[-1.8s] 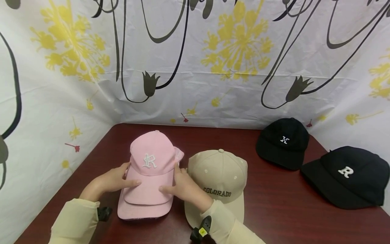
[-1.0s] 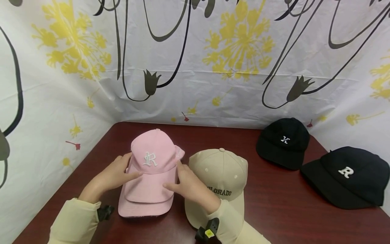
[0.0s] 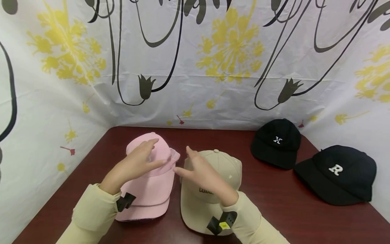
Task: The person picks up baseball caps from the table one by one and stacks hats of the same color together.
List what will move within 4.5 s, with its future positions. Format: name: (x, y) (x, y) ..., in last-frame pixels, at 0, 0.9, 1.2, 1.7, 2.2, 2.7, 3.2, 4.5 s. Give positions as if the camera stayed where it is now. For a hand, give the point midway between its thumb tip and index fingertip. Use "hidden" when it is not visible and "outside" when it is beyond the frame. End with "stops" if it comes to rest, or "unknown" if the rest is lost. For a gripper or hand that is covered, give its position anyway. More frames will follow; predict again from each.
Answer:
left hand: (164, 150) (192, 144) (200, 144) (213, 145) (224, 147) (234, 149) (245, 151) (278, 153)
right hand: (184, 156) (211, 145) (219, 145) (228, 144) (236, 146) (248, 149) (258, 152) (293, 156)

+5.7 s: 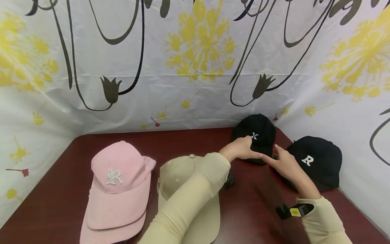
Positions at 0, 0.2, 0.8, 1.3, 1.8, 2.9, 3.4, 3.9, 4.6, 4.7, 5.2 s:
black cap with letter K: (255, 137) (255, 137) (255, 137) (255, 137) (255, 137) (253, 138) (252, 137) (252, 136) (254, 133) (255, 133) (257, 128)
left hand: (260, 147) (258, 145) (256, 143) (254, 141) (248, 136) (243, 142) (242, 142) (241, 142) (243, 139) (243, 138) (245, 134)
right hand: (272, 148) (270, 146) (268, 142) (268, 143) (270, 144) (271, 148) (269, 146) (267, 147) (269, 143) (269, 143) (272, 139)

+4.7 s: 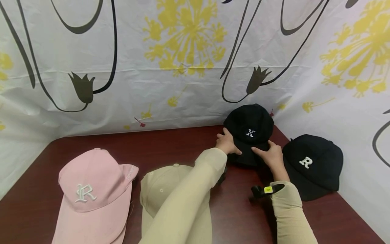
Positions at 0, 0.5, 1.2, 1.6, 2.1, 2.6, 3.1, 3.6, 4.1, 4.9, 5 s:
black cap with letter K: (249, 133) (251, 128) (248, 123) (244, 121) (244, 134) (246, 155) (252, 180) (249, 199) (246, 202) (252, 206) (252, 206)
left hand: (236, 139) (238, 135) (233, 130) (226, 125) (224, 132) (230, 157) (237, 177) (237, 194) (236, 198) (235, 192) (237, 191)
right hand: (265, 144) (267, 140) (266, 131) (262, 130) (265, 142) (272, 160) (279, 181) (273, 196) (269, 199) (283, 196) (285, 195)

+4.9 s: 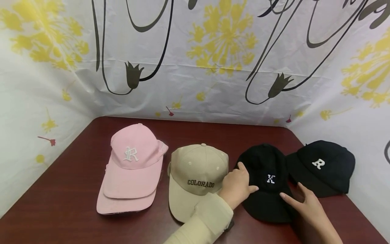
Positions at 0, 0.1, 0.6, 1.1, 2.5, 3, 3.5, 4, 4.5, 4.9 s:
left hand: (252, 177) (254, 175) (262, 175) (275, 174) (298, 164) (305, 161) (308, 159) (307, 159) (308, 161) (308, 164)
right hand: (295, 187) (297, 187) (307, 186) (316, 185) (332, 170) (331, 170) (340, 169) (344, 182) (338, 189) (337, 190)

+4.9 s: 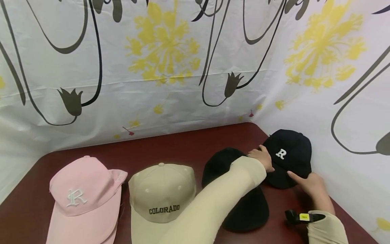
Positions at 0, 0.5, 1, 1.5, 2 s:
black cap with letter R: (285, 158) (284, 158) (285, 158) (288, 156) (291, 145)
left hand: (271, 157) (271, 163) (269, 161) (269, 158) (266, 147)
right hand: (301, 177) (302, 176) (302, 174) (301, 171) (300, 162)

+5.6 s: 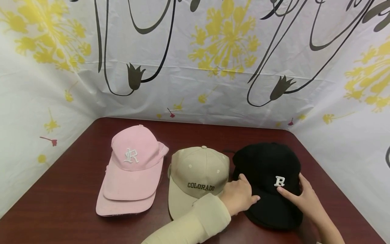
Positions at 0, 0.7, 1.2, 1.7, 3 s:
black cap with letter R: (268, 180) (267, 185) (266, 187) (267, 187) (257, 187)
left hand: (255, 186) (256, 199) (256, 208) (254, 201) (137, 118)
right hand: (292, 177) (287, 179) (283, 182) (293, 181) (236, 120)

